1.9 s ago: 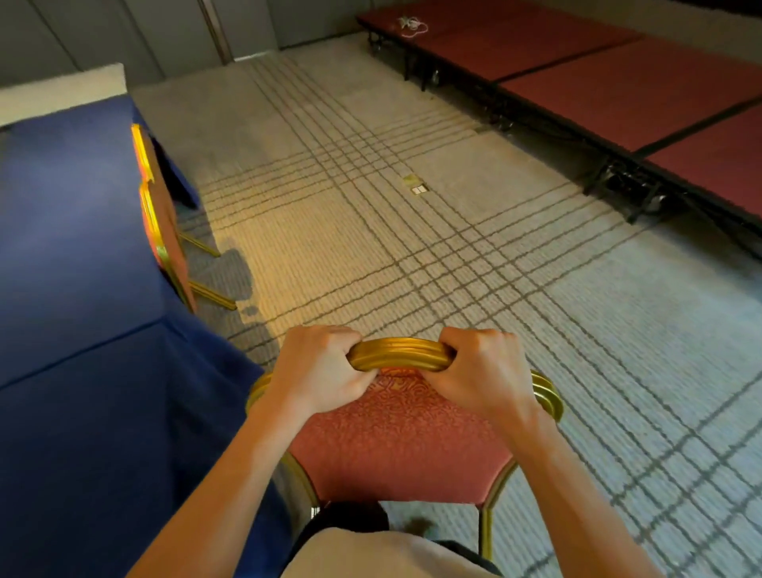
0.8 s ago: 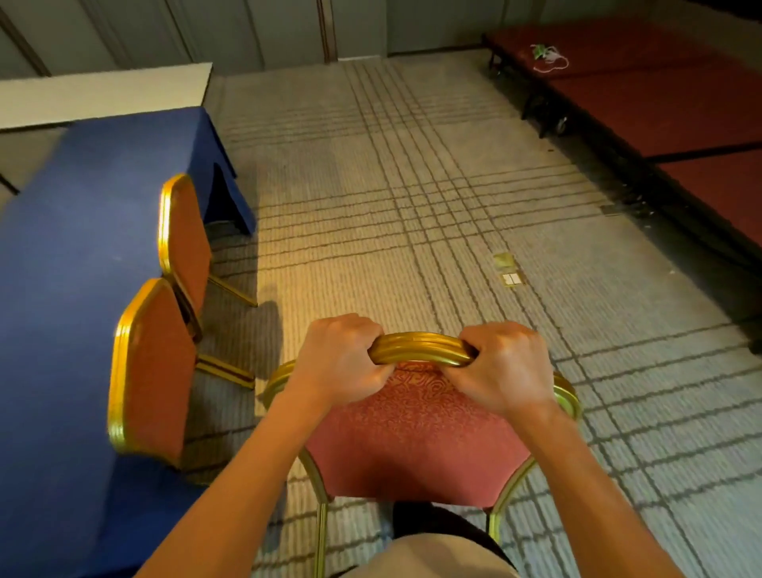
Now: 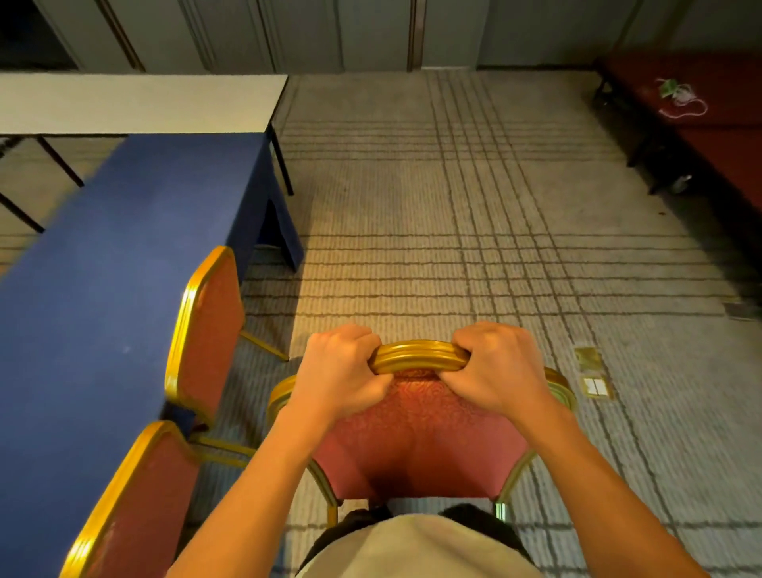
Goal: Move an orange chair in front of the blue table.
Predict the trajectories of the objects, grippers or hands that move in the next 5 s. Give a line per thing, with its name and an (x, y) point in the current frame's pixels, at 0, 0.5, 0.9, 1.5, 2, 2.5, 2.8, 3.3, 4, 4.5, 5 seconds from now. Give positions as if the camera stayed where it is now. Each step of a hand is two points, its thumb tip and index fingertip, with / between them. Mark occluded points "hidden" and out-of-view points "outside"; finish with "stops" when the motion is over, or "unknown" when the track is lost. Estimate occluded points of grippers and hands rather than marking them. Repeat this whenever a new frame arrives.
orange chair with gold frame: (419, 429) (410, 256) (383, 181) (301, 129) (257, 120) (220, 130) (216, 131) (232, 132) (296, 154) (326, 168) (339, 152)
left hand: (385, 366)/(367, 368) (386, 222)/(373, 222) (353, 160)/(346, 153) (272, 126)/(264, 119) (226, 122)/(224, 127) (199, 139)/(192, 132) (196, 138)/(187, 132) (207, 139)/(203, 133) (306, 158)/(294, 161) (348, 171)/(332, 172) (354, 163)/(342, 167)
right hand: (441, 362)/(466, 365) (422, 222)/(440, 218) (384, 159)/(396, 149) (295, 113)/(303, 108) (238, 111)/(246, 104) (206, 123)/(208, 113) (200, 124)/(205, 115) (218, 127)/(220, 121) (305, 148)/(296, 150) (349, 165)/(334, 168) (357, 149)/(348, 147)

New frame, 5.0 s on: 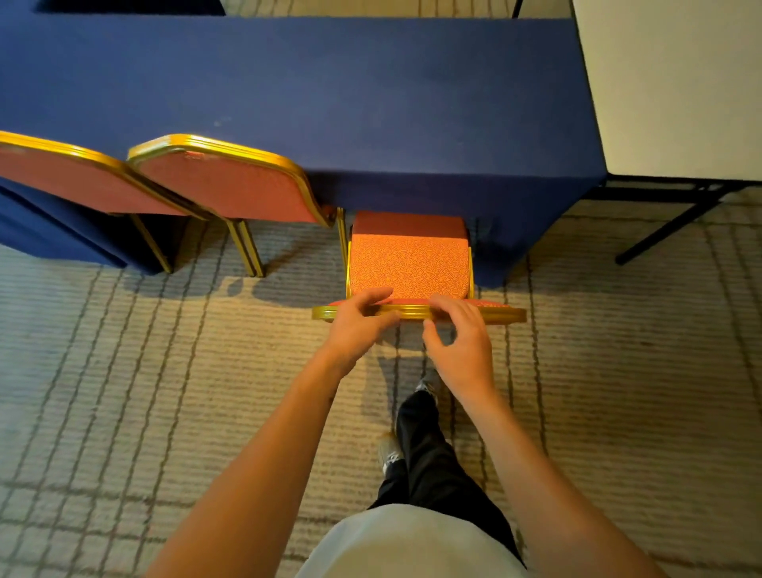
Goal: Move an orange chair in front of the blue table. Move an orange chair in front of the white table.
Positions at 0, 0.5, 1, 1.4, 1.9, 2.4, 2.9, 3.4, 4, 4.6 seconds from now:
orange chair with gold frame: (412, 286) (408, 286) (410, 277) (408, 259) (412, 224) (416, 190) (412, 180) (414, 188) (414, 188) hidden
left hand: (398, 317)/(394, 297) (371, 301)/(383, 316) (382, 288)/(392, 285) (376, 258)/(386, 255) (385, 206)/(393, 202) (389, 164)/(398, 164) (386, 152)/(394, 154) (363, 152)/(377, 171) (72, 208)/(109, 198) outside
right hand: (427, 322)/(428, 303) (439, 299)/(420, 310) (447, 287)/(442, 287) (439, 259)/(441, 260) (442, 206)/(439, 208) (442, 160)/(439, 167) (444, 149)/(441, 157) (435, 140)/(422, 169) (139, 145)/(136, 177) outside

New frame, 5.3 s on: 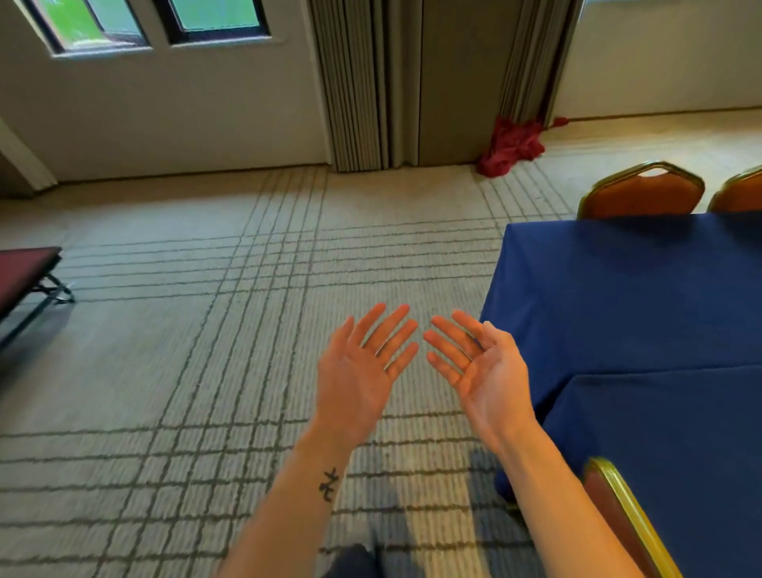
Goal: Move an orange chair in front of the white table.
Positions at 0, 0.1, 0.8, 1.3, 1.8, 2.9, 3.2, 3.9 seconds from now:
left hand: (356, 318)/(386, 310) (364, 286)/(391, 282) (402, 138)/(420, 142) (448, 92)/(463, 94) (477, 65)/(490, 69) (620, 32)/(633, 36) (654, 28)/(666, 33) (750, 9)/(761, 15)
right hand: (483, 324)/(451, 316) (476, 289)/(447, 284) (462, 141)/(446, 144) (495, 90)/(481, 94) (513, 68)/(503, 70) (655, 32)/(646, 36) (687, 27)/(679, 31) outside

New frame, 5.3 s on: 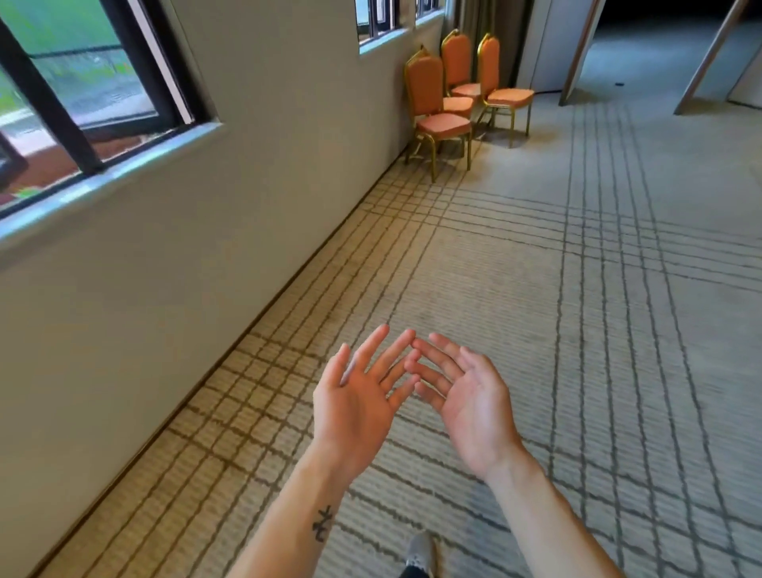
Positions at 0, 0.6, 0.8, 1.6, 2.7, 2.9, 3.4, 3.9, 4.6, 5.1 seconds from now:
left hand: (354, 344)/(390, 331) (394, 177)/(414, 178) (400, 141)/(419, 143) (418, 80)/(430, 82) (406, 49)/(413, 52) (406, 41)/(413, 44) (402, 40)/(409, 44) (401, 33)/(408, 36) (410, 37)/(416, 42) (411, 44)/(416, 49)
right hand: (461, 347)/(428, 336) (452, 177)/(435, 179) (449, 139)/(436, 143) (454, 78)/(444, 82) (434, 50)/(427, 52) (432, 41)/(425, 43) (425, 39)/(420, 43) (423, 34)/(419, 36) (425, 42)/(421, 45) (423, 49)/(422, 54)

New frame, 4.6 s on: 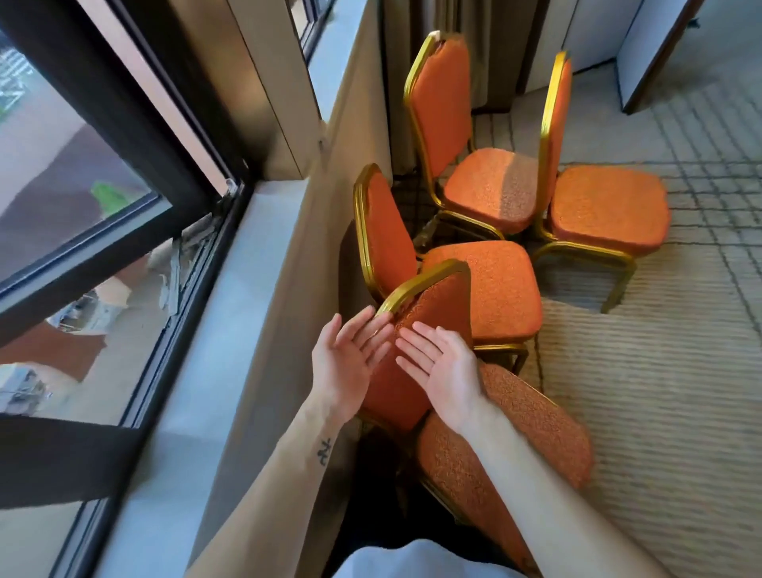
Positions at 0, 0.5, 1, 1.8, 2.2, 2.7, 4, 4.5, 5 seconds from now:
orange chair with gold frame: (450, 391) (449, 404) (452, 413) (517, 471) (546, 501) (573, 536) (581, 543) (579, 561) (606, 566)
left hand: (345, 315)/(379, 311) (350, 277)/(376, 280) (365, 275)/(390, 281) (555, 336)/(581, 356) (752, 429)/outside outside outside outside outside
right hand: (439, 330)/(412, 325) (418, 304)/(406, 300) (428, 312)/(410, 306) (655, 441)/(584, 408) outside/(732, 504) outside outside outside outside

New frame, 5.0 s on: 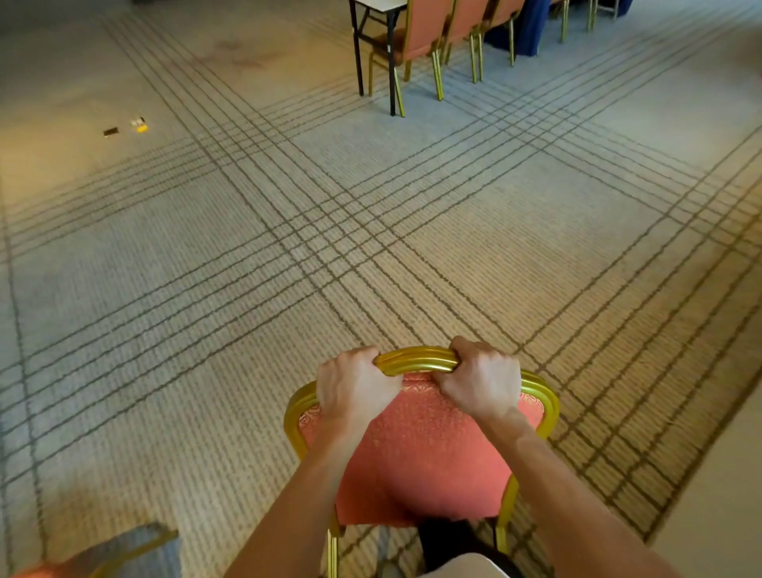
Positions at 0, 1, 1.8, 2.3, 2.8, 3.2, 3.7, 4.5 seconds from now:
orange chair with gold frame: (419, 443) (375, 182) (347, 70) (325, 36) outside outside outside outside
left hand: (390, 372)/(371, 383) (356, 150)/(339, 151) (334, 44)/(320, 44) (310, 18)/(299, 19) outside outside outside outside
right hand: (439, 366)/(458, 369) (388, 140)/(397, 144) (353, 40)/(362, 46) (329, 19)/(334, 13) outside outside outside outside

